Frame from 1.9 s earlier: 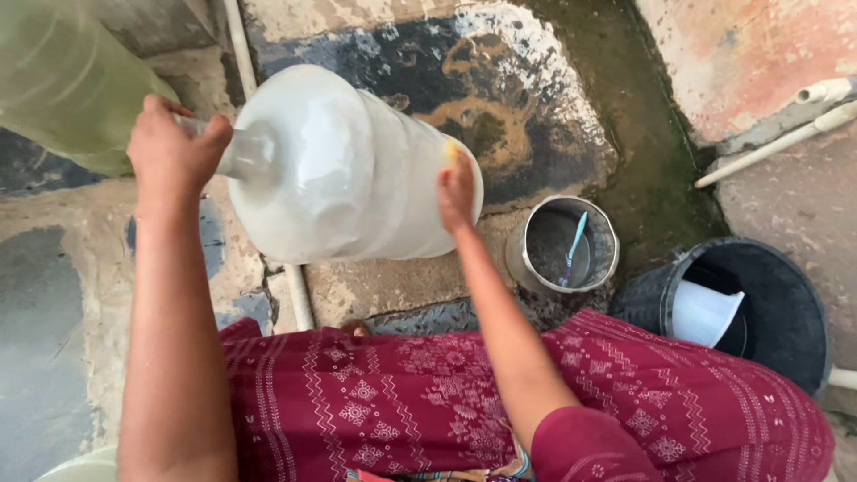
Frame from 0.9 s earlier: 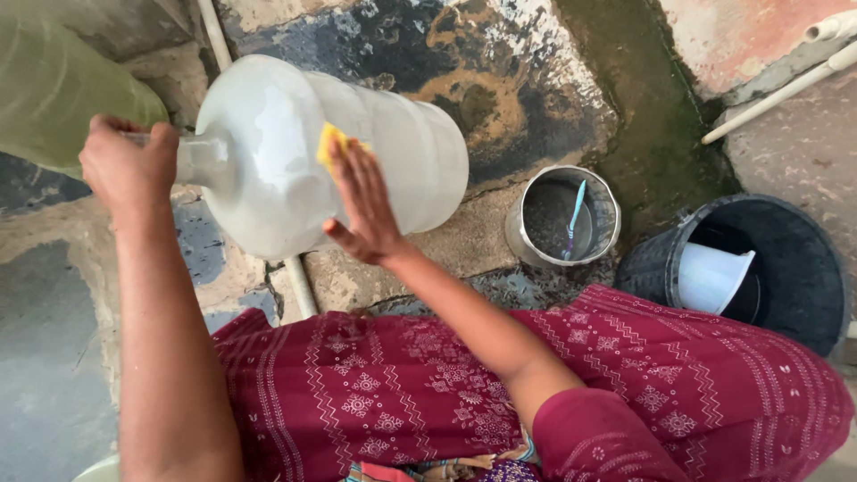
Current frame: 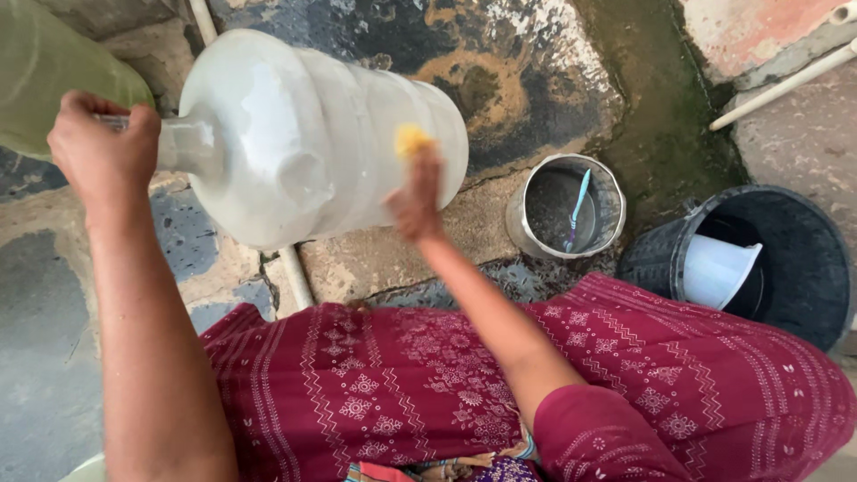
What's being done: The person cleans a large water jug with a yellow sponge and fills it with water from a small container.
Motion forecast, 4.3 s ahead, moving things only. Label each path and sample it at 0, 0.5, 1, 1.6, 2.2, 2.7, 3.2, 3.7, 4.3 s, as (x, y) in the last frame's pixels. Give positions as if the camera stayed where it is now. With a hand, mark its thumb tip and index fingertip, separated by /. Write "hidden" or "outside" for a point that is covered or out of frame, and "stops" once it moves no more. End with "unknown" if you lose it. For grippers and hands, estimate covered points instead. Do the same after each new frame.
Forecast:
large clear plastic water jug: (319, 141) (334, 149) (325, 157) (355, 172) (325, 169) (321, 162) stops
yellow sponge: (412, 141) (447, 125) (464, 130) (491, 131) (450, 115) (448, 123) (447, 160) (449, 132) (454, 213)
left hand: (131, 128)/(117, 122) (154, 129)/(141, 125) (144, 137)/(134, 130) (171, 139)/(142, 152) (380, 147)/(362, 111) (382, 122)/(362, 96) (381, 119)/(360, 94) stops
right hand: (388, 194)/(417, 143) (451, 130)/(443, 111) (449, 138)/(458, 120) (476, 139)/(484, 128) (419, 135)/(456, 110) (439, 165)/(451, 130) (482, 158)/(430, 163) (484, 142)/(438, 134) (475, 159)/(436, 180)

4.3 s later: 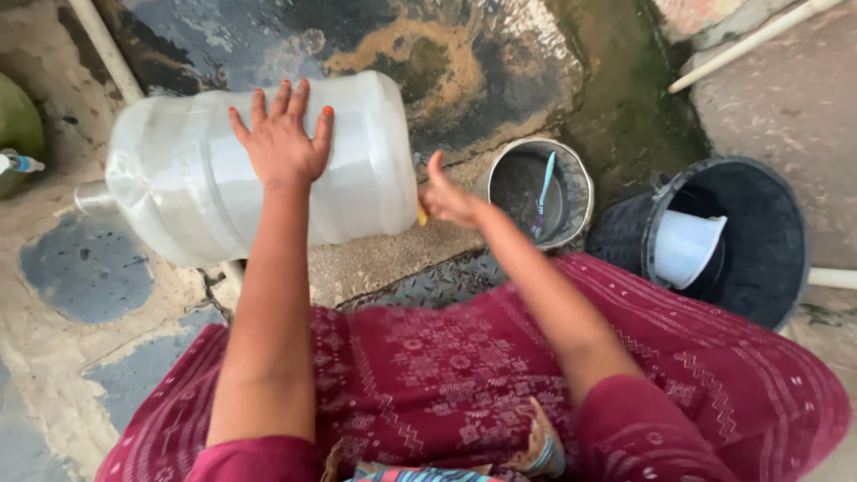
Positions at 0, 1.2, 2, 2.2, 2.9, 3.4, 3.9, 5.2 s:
large clear plastic water jug: (260, 167) (329, 193) (346, 181) (348, 179) (352, 174) (341, 172) (354, 174) (351, 159)
yellow sponge: (422, 213) (396, 134) (273, 156) (287, 165) (310, 207) (485, 140) (321, 125) (498, 125)
left hand: (327, 110)/(300, 79) (250, 183)/(187, 168) (217, 176)/(226, 156) (204, 173)/(228, 152) (243, 168)/(216, 149) (243, 178)/(206, 183) (243, 173)/(219, 160) (231, 188)/(220, 188)
right hand: (441, 155)/(401, 175) (370, 190)/(396, 126) (255, 206)/(274, 155) (287, 226)/(296, 175) (315, 271)/(311, 215) (451, 134)/(475, 135) (298, 174)/(323, 128) (471, 126)/(487, 115)

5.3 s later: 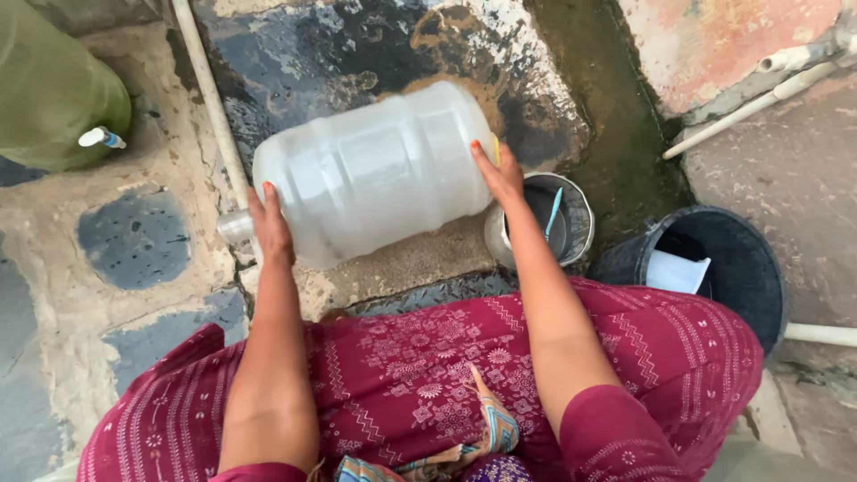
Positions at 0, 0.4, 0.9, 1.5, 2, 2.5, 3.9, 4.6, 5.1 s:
yellow sponge: (497, 150) (483, 124) (319, 169) (385, 148) (463, 134) (493, 130) (334, 206) (498, 139) (312, 182)
left hand: (270, 185)/(251, 186) (280, 173)/(258, 162) (280, 169)/(261, 157) (280, 166)/(260, 155) (267, 162)/(250, 167) (293, 180)/(254, 172) (301, 166)/(262, 155) (293, 181)/(257, 170) (290, 174)/(259, 168)
right hand: (475, 148)/(490, 147) (448, 135)/(491, 122) (297, 210)/(304, 166) (347, 192)/(378, 145) (441, 164)/(467, 129) (457, 136)/(494, 134) (331, 273)/(323, 212) (468, 148)/(498, 144) (289, 242)/(300, 180)

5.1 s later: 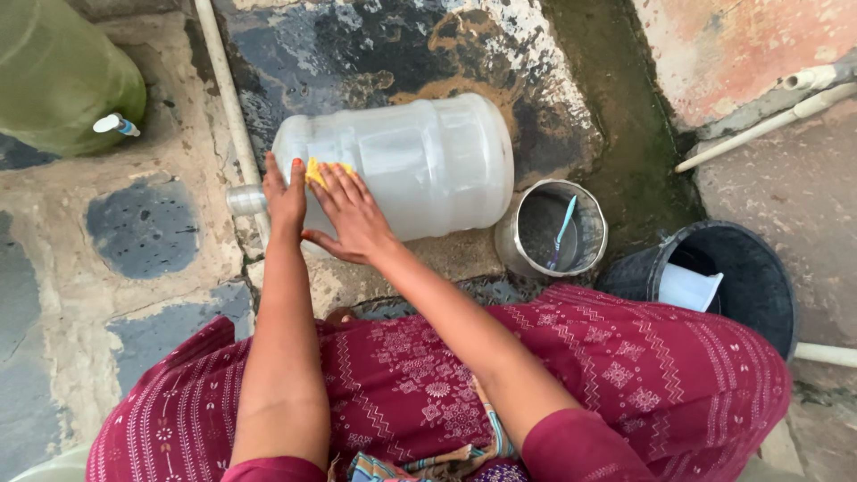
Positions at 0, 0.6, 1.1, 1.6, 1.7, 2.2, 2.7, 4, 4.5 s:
large clear plastic water jug: (391, 170) (391, 170) (387, 174) (380, 174) (380, 175) (385, 177) (374, 161) (392, 190) (398, 193)
yellow sponge: (323, 171) (396, 151) (507, 155) (509, 147) (509, 130) (403, 194) (475, 151) (469, 137) (455, 123)
left hand: (299, 163)/(267, 155) (304, 156)/(271, 149) (299, 156)/(268, 150) (293, 163)/(258, 154) (294, 162)/(261, 155) (294, 157)/(263, 154) (298, 170)/(258, 165) (328, 190)/(272, 164) (329, 191)/(274, 176)
right hand: (296, 231)/(311, 169) (359, 202)/(394, 154) (476, 181)/(510, 157) (485, 139)/(503, 144) (481, 135)/(513, 131) (387, 242)/(400, 199) (467, 161)/(472, 151) (461, 146)/(471, 121) (439, 135)/(463, 113)

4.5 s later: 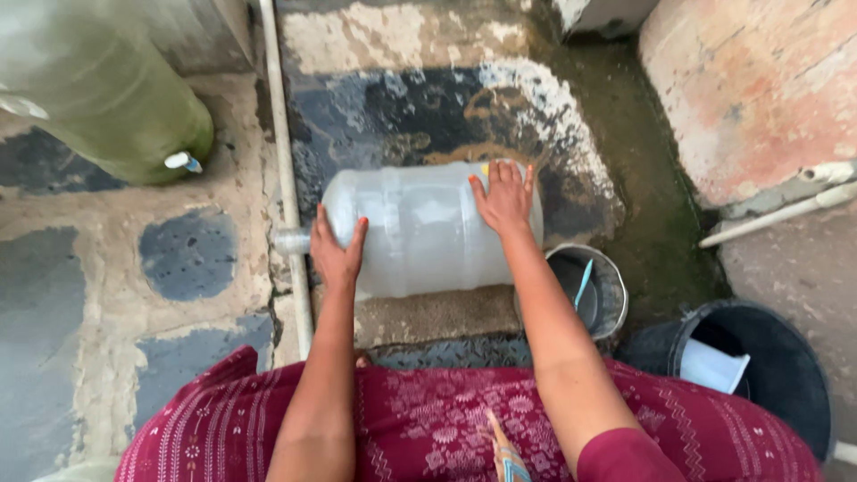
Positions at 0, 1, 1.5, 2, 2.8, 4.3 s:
large clear plastic water jug: (428, 230) (429, 219) (433, 210) (429, 198) (409, 180) (421, 185)
yellow sponge: (487, 170) (432, 192) (531, 189) (442, 202) (446, 113) (554, 302)
pale blue plastic mug: (712, 367) (712, 367) (712, 367) (712, 367) (712, 367) (702, 344)
left hand: (366, 223)/(317, 206) (343, 212)/(324, 199) (304, 215)/(298, 231) (307, 220)/(319, 216) (434, 146)/(395, 96) (429, 128)/(398, 77)
right hand: (471, 180)/(495, 161) (399, 228)/(429, 192) (497, 210)/(534, 182) (420, 247)/(446, 200) (442, 150)/(436, 110) (711, 327)/(713, 339)

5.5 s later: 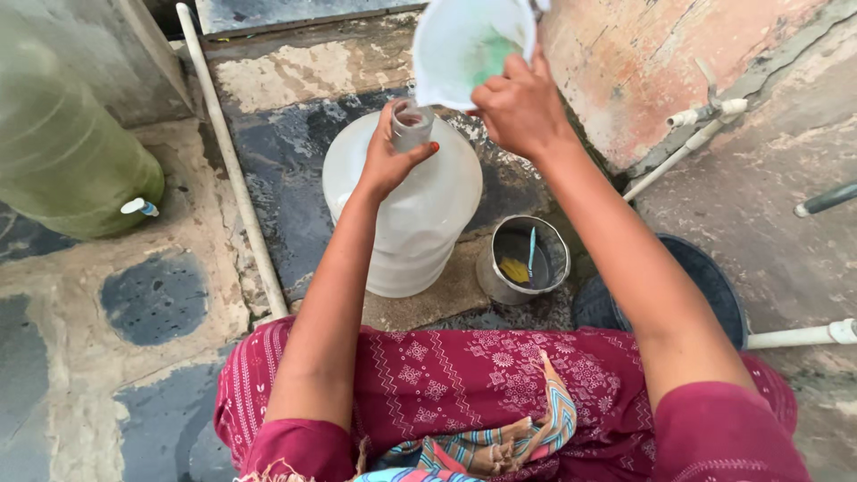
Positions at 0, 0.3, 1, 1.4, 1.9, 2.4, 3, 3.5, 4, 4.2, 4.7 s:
large clear plastic water jug: (403, 198) (404, 199) (405, 197) (404, 195) (405, 193) (406, 185) (424, 181) (384, 141) (405, 140) (437, 144) (423, 153)
pale blue plastic mug: (471, 48) (459, 45) (455, 51) (448, 53) (435, 68) (540, 88) (678, 286) stops
left hand: (435, 148)/(412, 103) (436, 147)/(413, 100) (435, 146)/(410, 96) (433, 145)/(415, 104) (435, 145)/(409, 99) (434, 141)/(409, 100) (449, 126)/(424, 109) (421, 78)/(385, 33) (463, 68)/(411, 5) (474, 82)/(425, 23) (283, 70)/(236, 48)
right hand: (481, 104)/(487, 105) (483, 90)/(486, 95) (482, 87)/(489, 96) (486, 84)/(492, 88) (482, 88)/(487, 87) (520, 113)/(530, 109) (604, 225)/(630, 214) (489, 198)/(463, 190) (491, 184)/(459, 178) (533, 175)/(498, 167) (560, 130)/(528, 141)

